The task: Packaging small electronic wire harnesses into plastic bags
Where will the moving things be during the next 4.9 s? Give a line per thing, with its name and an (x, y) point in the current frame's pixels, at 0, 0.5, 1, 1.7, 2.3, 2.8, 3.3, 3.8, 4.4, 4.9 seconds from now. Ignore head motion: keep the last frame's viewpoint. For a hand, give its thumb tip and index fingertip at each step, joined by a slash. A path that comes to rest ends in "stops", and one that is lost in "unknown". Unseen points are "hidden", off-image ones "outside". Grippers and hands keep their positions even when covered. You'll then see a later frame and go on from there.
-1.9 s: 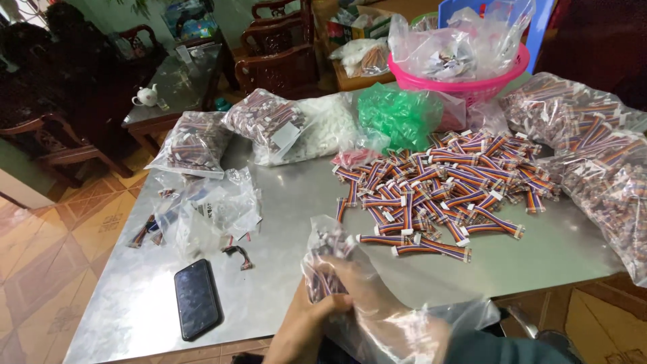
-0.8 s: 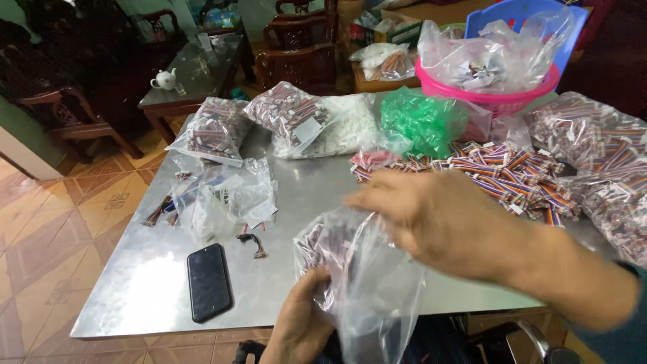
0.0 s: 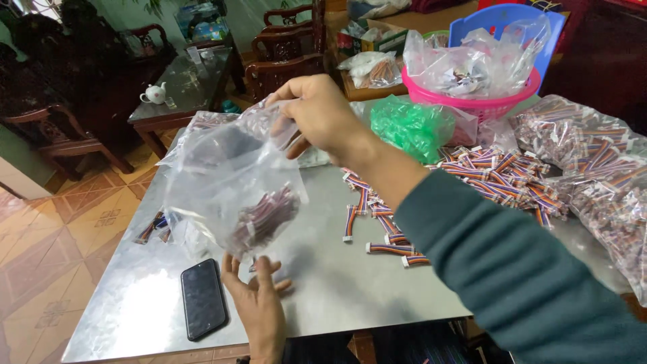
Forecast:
clear zip bag with wire harnesses: (241, 192) (263, 218) (263, 192) (270, 195) stops
bundle of wire harnesses: hidden hidden hidden hidden hidden (397, 183) (338, 224) (336, 215) (296, 225) (332, 225)
left hand: (260, 258)/(231, 248) (277, 259)/(237, 272) (269, 216)/(233, 220) (366, 289)/(360, 276) (369, 261)/(365, 253) (363, 241)/(358, 242) (357, 234)/(347, 220) (354, 231)/(346, 219) (298, 219)/(302, 236) (345, 230)/(339, 234)
right hand: (286, 116)/(265, 112) (309, 150)/(311, 135) (441, 276)/(450, 253) (442, 252)/(440, 254) (412, 225)/(392, 197) (389, 184)/(396, 180) (341, 234)/(343, 230) (337, 225)/(341, 218) (379, 214)/(397, 213) (393, 216)/(425, 197)

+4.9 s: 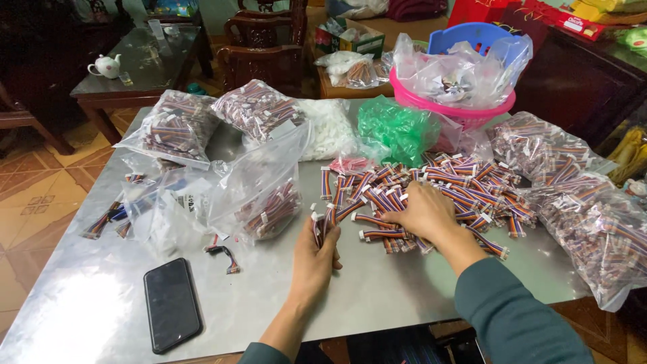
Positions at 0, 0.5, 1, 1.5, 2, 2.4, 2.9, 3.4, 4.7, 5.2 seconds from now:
bundle of wire harnesses: (322, 224) (321, 226) (321, 225) (321, 225) (318, 227) (327, 230) (307, 231) (306, 227) (330, 248) (306, 230)
left hand: (336, 230)/(330, 234) (339, 231)/(336, 235) (339, 232)/(336, 235) (337, 229)/(335, 234) (338, 226)/(336, 236) (349, 228)/(342, 237) (317, 217)/(325, 222) (333, 220)/(335, 231) (346, 252)/(338, 250) (328, 224)/(321, 229)
right hand: (380, 217)/(412, 199) (364, 236)/(401, 198) (386, 224)/(400, 193) (399, 206)/(406, 198) (423, 191)/(427, 187) (350, 228)/(342, 218) (333, 261)/(333, 220) (376, 247)/(369, 226) (314, 270)/(319, 211) (347, 174)/(361, 187)

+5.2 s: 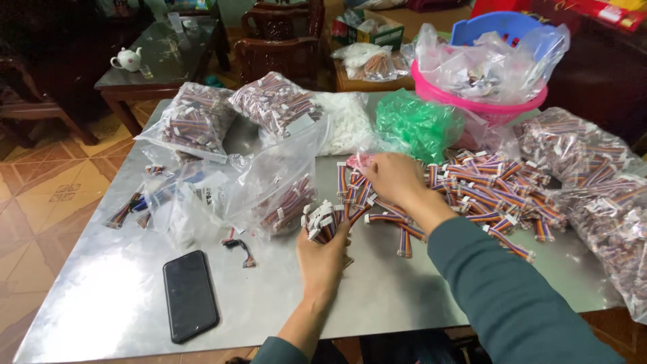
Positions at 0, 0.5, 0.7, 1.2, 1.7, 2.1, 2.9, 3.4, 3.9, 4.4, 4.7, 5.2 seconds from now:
bundle of wire harnesses: (323, 224) (326, 223) (324, 223) (320, 222) (320, 221) (323, 221) (322, 221) (324, 221) (325, 222) (325, 223) (323, 221) (336, 219)
left hand: (347, 219)/(339, 225) (351, 220)/(343, 227) (349, 219)/(342, 227) (345, 217)/(337, 222) (345, 219)/(338, 222) (348, 219)/(340, 222) (349, 220)/(341, 223) (350, 221)/(343, 223) (350, 221)/(343, 222) (351, 220)/(344, 224) (350, 220)/(342, 225) (362, 219)/(356, 226)
right hand: (366, 168)/(380, 182) (363, 209)/(347, 196) (389, 180)/(385, 177) (331, 209)/(364, 183) (361, 181)/(358, 176) (402, 199)/(419, 196) (408, 194)/(413, 194) (428, 220)/(438, 221) (397, 220)/(407, 214) (372, 230)/(387, 221) (376, 225)/(385, 221) (371, 237)/(355, 216)

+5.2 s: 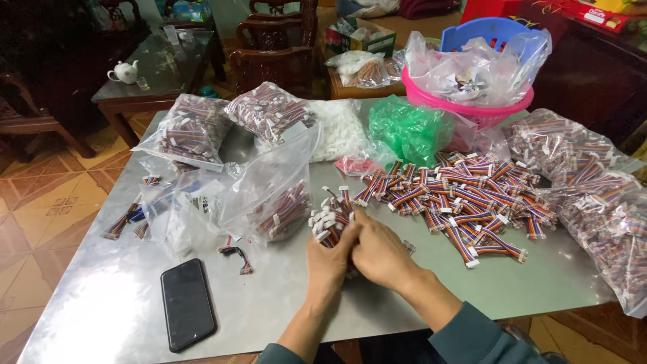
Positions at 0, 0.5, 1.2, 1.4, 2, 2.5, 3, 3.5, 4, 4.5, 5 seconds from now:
bundle of wire harnesses: (331, 224) (324, 231) (329, 235) (325, 227) (327, 225) (326, 226) (326, 225) (326, 225) (322, 225) (321, 222) (309, 227)
left hand: (355, 224)/(350, 231) (345, 221)/(346, 213) (366, 239)/(348, 225) (356, 229)/(338, 225) (358, 226)/(339, 218) (354, 227)/(335, 215) (359, 228)/(339, 218) (357, 226)/(337, 215) (345, 223)/(337, 220) (349, 221)/(339, 210) (331, 217)/(316, 213)
right hand: (365, 242)/(349, 221) (341, 271)/(338, 227) (324, 279)/(324, 204) (395, 184)/(389, 178) (380, 217)/(378, 185) (376, 223)/(406, 186) (387, 218)/(402, 194) (397, 215)/(404, 205) (393, 195)/(387, 180) (350, 227)/(343, 232) (362, 255)/(351, 198)

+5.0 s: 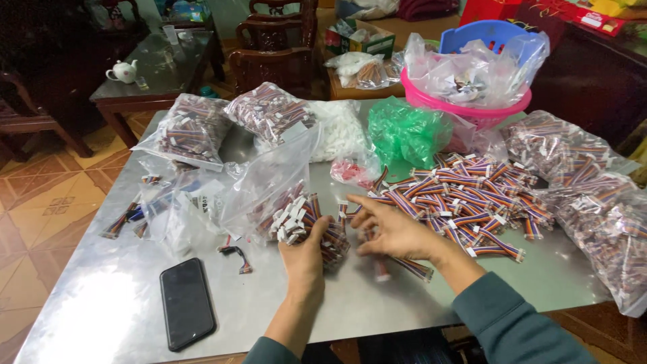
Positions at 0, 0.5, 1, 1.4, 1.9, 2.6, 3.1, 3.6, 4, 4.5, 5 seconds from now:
bundle of wire harnesses: (305, 226) (307, 228) (306, 228) (307, 226) (308, 226) (318, 226) (310, 224) (322, 238) (333, 244) (321, 242) (333, 234)
left hand: (327, 217)/(313, 213) (335, 213)/(312, 216) (341, 211)/(311, 216) (329, 220)/(318, 214) (331, 221)/(320, 214) (340, 225)/(330, 219) (332, 223)/(328, 212) (327, 223)/(325, 222) (353, 234)/(361, 227) (344, 235)/(338, 235) (362, 238)/(352, 235)
right hand: (358, 255)/(347, 198) (388, 264)/(398, 241) (369, 209)/(360, 195) (358, 219)/(346, 206) (384, 182)/(397, 187) (392, 198)/(391, 203) (327, 236)/(317, 207) (343, 252)/(338, 224) (440, 239)/(402, 224) (386, 220)/(355, 228) (393, 190)/(366, 195)

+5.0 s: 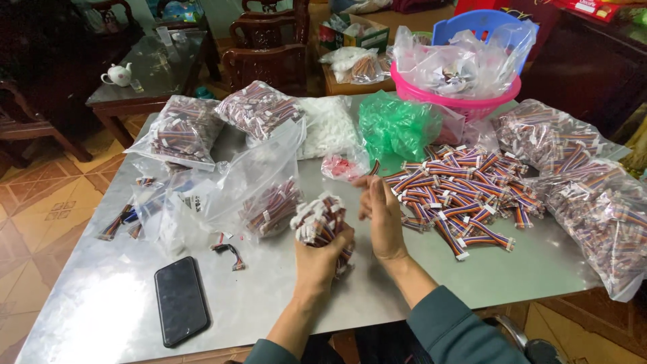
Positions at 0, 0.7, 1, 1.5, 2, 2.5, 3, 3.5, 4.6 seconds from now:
clear zip bag with wire harnesses: (257, 185) (257, 185) (257, 185) (257, 185) (278, 199) (280, 205) (291, 192) (282, 204) (284, 196)
bundle of wire harnesses: (322, 226) (351, 237) (356, 241) (351, 245) (259, 137) (272, 156) (255, 129) (287, 130) (286, 190)
left hand: (351, 230)/(342, 227) (370, 253)/(363, 227) (380, 258)/(379, 226) (375, 262)/(379, 242) (302, 176)/(299, 149) (312, 200)/(305, 159) (338, 178)/(313, 120) (318, 172)/(314, 126) (268, 209)/(278, 184)
right hand: (378, 181)/(354, 188) (383, 209)/(341, 187) (385, 246)/(362, 170) (386, 240)/(369, 196) (328, 168)/(292, 151) (326, 181)/(309, 180) (332, 186)/(317, 181) (336, 197)/(317, 195) (327, 201)/(322, 204)

